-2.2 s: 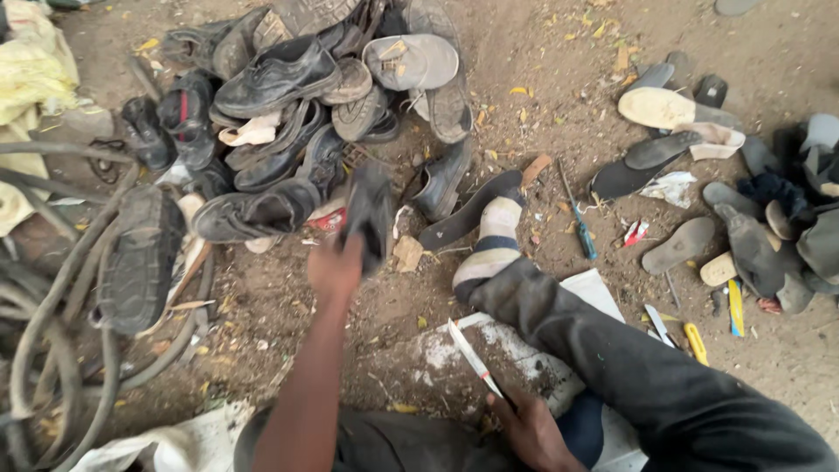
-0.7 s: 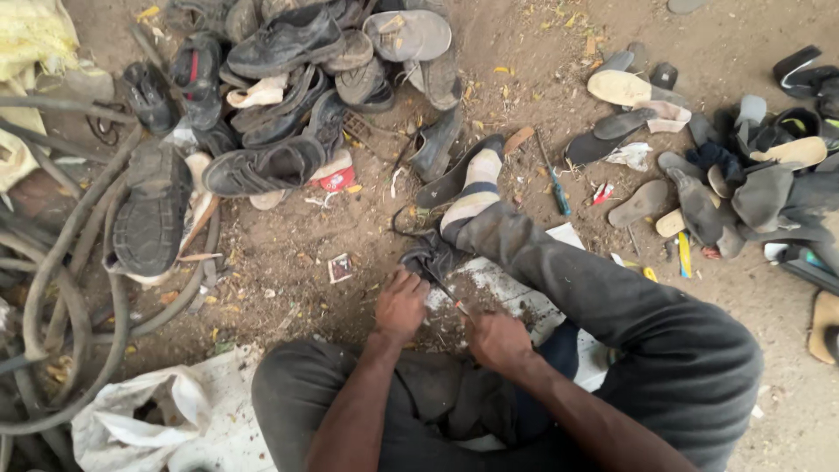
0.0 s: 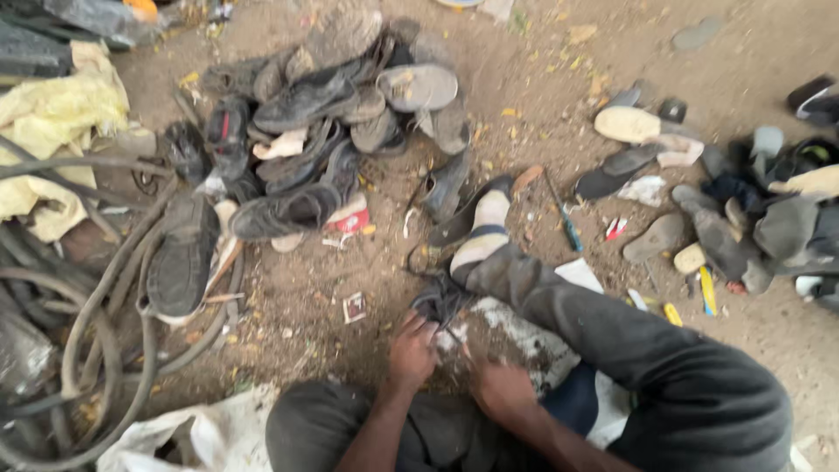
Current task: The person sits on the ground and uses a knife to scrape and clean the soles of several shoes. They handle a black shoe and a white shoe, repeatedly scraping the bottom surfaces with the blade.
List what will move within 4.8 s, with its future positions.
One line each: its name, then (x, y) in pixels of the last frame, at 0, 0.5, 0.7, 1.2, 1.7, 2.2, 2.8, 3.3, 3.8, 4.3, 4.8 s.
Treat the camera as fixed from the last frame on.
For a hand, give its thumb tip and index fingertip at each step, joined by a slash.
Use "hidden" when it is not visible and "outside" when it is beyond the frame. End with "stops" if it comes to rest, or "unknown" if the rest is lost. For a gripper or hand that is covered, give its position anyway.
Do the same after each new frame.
knife: (460, 345) (462, 363) (453, 346) (461, 392) (442, 378) (453, 385) (503, 369) (508, 379) (499, 350) (484, 347) (464, 347)
black lace-up shoe: (438, 302) (439, 302) (442, 305) (455, 315) (453, 320) (454, 317) (507, 328) (519, 337) (460, 332) (450, 325) (439, 319)
left hand: (435, 332)/(432, 325) (440, 335)/(433, 327) (444, 336)/(438, 327) (460, 342)/(460, 335) (449, 339)/(451, 334) (446, 354)/(437, 353) (519, 334)/(506, 337) (501, 354)/(503, 340) (476, 334)/(466, 330) (465, 319)/(456, 315) (450, 311)/(445, 322)
right hand: (470, 370)/(473, 351) (463, 373)/(466, 377) (459, 374)/(461, 376) (457, 405)/(462, 391) (432, 398)/(425, 400) (455, 404)/(450, 404) (494, 392)/(499, 386) (502, 381)/(499, 383) (509, 370)/(510, 372) (484, 363)/(487, 363) (468, 369)/(472, 362)

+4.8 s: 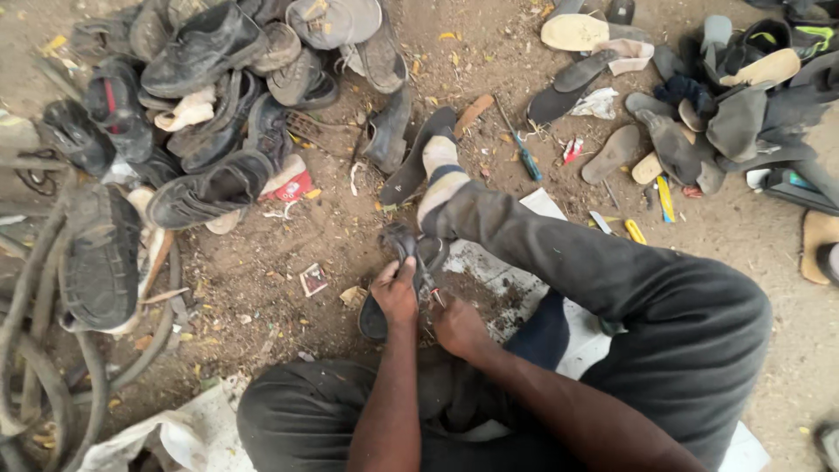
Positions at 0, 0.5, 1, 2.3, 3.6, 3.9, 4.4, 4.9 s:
knife: (434, 291) (438, 328) (440, 290) (442, 322) (477, 350) (472, 353) (472, 332) (472, 308)
black lace-up shoe: (404, 269) (396, 268) (406, 266) (405, 277) (436, 278) (435, 278) (421, 287) (414, 286)
left hand: (413, 258)/(410, 270) (397, 260)/(399, 259) (405, 242)/(408, 258) (369, 245)/(377, 239) (442, 297)/(441, 310) (436, 297)/(426, 304) (409, 303)/(404, 301) (414, 252)/(398, 249)
right hand: (441, 311)/(443, 303) (442, 348)/(443, 332) (437, 294)/(443, 298) (447, 340)/(448, 335) (483, 365)/(487, 352) (478, 377)/(483, 363) (487, 369)/(487, 353) (478, 326)/(474, 307)

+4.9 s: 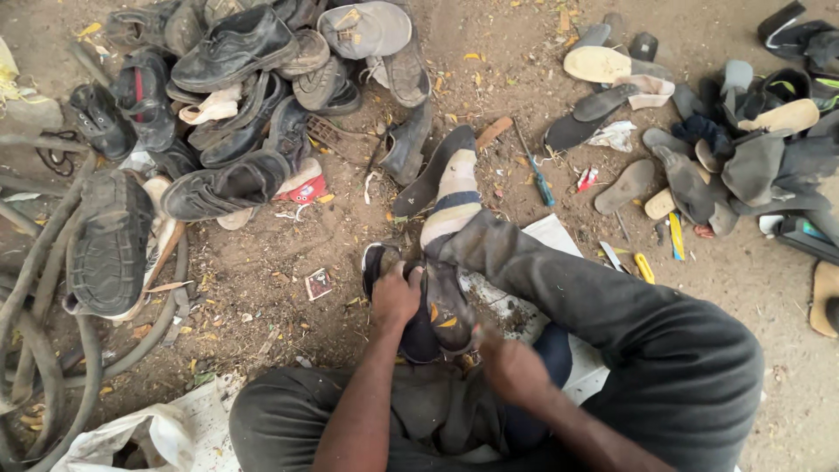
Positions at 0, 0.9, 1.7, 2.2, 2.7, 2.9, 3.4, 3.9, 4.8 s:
knife: (473, 328) (451, 322) (471, 331) (453, 320) (452, 320) (456, 336) (454, 310) (467, 307) (449, 289)
black lace-up shoe: (419, 302) (403, 303) (348, 354) (376, 302) (372, 319) (352, 338) (352, 338) (319, 339) (721, 131)
dark insole with yellow logo: (446, 304) (446, 304) (446, 304) (421, 287) (422, 286) (419, 291) (415, 277) (384, 277) (664, 183)
left hand: (420, 266)/(404, 262) (405, 281)/(397, 283) (339, 313)/(328, 311) (429, 322)/(406, 266) (433, 335)/(395, 273) (430, 342)/(392, 281) (420, 330)/(394, 278) (348, 309)/(341, 309) (399, 309)/(386, 309)
right hand: (478, 346)/(475, 327) (445, 334)/(441, 317) (482, 359)/(482, 354) (468, 332)/(476, 338) (465, 329)/(473, 339) (468, 355)/(474, 359) (472, 336)/(473, 327) (474, 326)/(475, 311) (460, 316)/(462, 305)

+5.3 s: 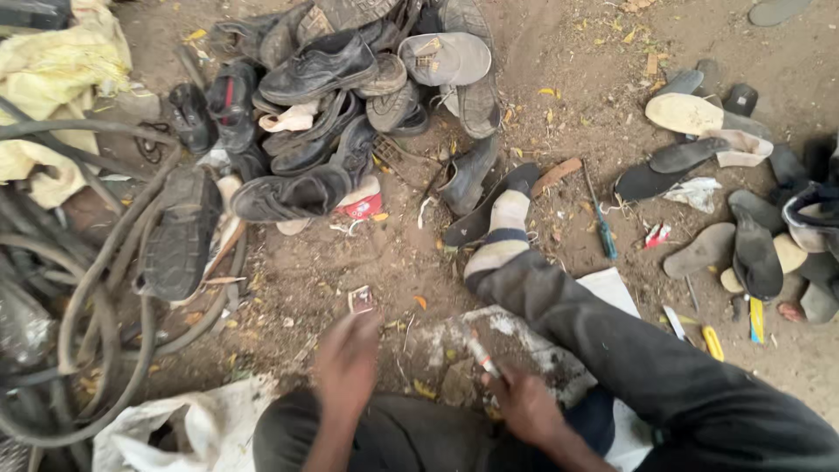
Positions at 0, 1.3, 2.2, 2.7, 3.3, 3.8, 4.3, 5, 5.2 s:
knife: (482, 355) (457, 367) (514, 325) (468, 312) (472, 341) (478, 354) (468, 349) (462, 359) (471, 370)
dusty dark grey shoe: (469, 174) (469, 174) (453, 287) (461, 285) (449, 293) (456, 291) (461, 300) (464, 305) (472, 308)
left hand: (367, 330)/(362, 311) (359, 348)/(331, 324) (427, 326)/(429, 323) (440, 319)/(451, 308) (443, 322)/(438, 317) (443, 330)/(443, 315) (460, 330)/(455, 332) (473, 333)/(466, 334) (481, 337)/(474, 336)
right hand: (489, 383)/(493, 367) (468, 392)/(470, 378) (522, 369)/(521, 354) (491, 335)/(490, 325) (477, 369)/(478, 355) (478, 372)/(489, 349) (471, 362)/(472, 378) (460, 391)/(462, 386) (468, 387)/(462, 401)

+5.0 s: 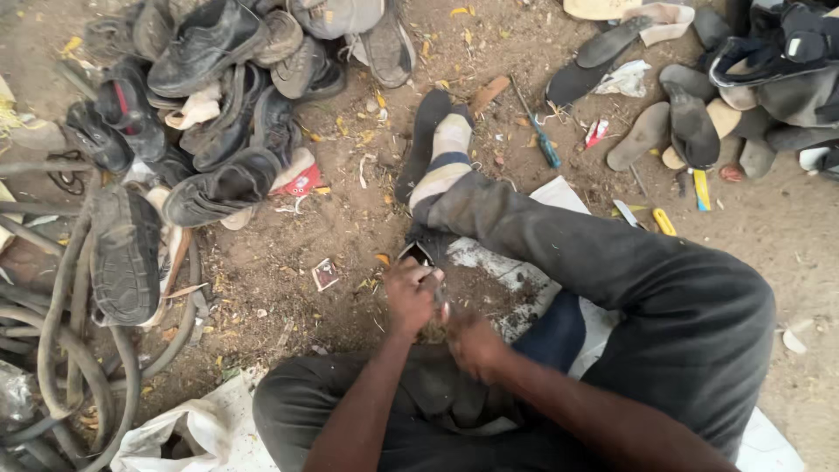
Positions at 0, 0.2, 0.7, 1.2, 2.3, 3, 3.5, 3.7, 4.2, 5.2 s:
knife: (442, 303) (451, 310) (456, 327) hidden (458, 289) (445, 275) (439, 264) (436, 270) (428, 306) (449, 311)
dusty dark grey shoe: (423, 252) (432, 252) (439, 254) (459, 260) (415, 272) (400, 263) (398, 254) (399, 251) stops
left hand: (441, 276)/(436, 278) (449, 277)/(444, 278) (463, 275)/(458, 279) (468, 256)/(472, 255) (438, 265)/(431, 268) (418, 242)/(414, 252) (407, 229)/(408, 237) (401, 231)/(400, 238) (388, 236)/(389, 257) (426, 259)/(408, 248)
right hand: (446, 333)/(448, 328) (451, 326)/(450, 341) (452, 350)/(447, 349) (441, 309)/(440, 307) (467, 301)/(464, 293) (447, 289)/(446, 285) (447, 275)/(449, 271) (441, 292)/(441, 286) (429, 319)/(432, 316) (449, 322)/(452, 319)

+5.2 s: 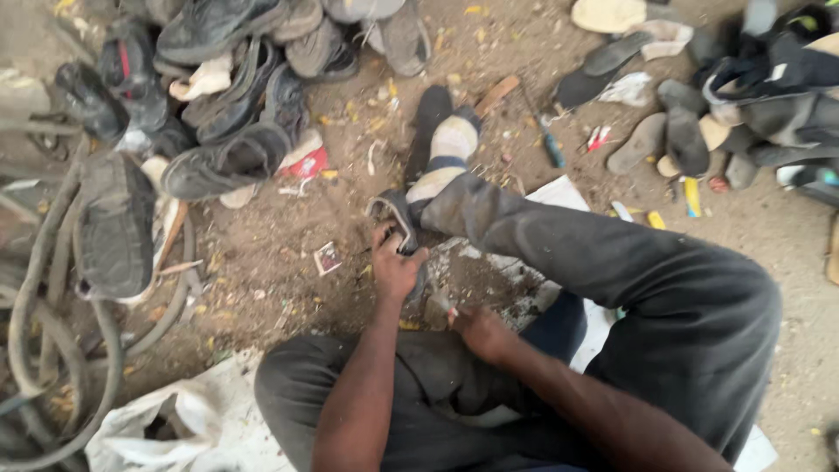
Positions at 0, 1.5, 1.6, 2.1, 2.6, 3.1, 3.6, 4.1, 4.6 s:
knife: (444, 305) (450, 269) (437, 255) (446, 262) (455, 269) (465, 276) (443, 285) (436, 269) (440, 254)
dusty dark grey shoe: (400, 236) (395, 251) (395, 247) (392, 248) (397, 260) (393, 254) (397, 239) (463, 105) hidden
left hand: (426, 252)/(409, 240) (389, 244)/(372, 232) (389, 237)/(355, 235) (399, 246)/(370, 238) (396, 266)/(366, 265) (394, 255)/(353, 249) (409, 234)/(389, 258) (427, 143)/(405, 130) (394, 252)/(386, 259)
right hand: (444, 316)/(447, 313) (462, 299)/(464, 288) (444, 270)/(440, 249) (432, 264)/(422, 244) (453, 296)/(441, 274) (476, 295)/(474, 286) (454, 303)/(450, 296) (462, 297)/(457, 283) (456, 277)/(451, 252)

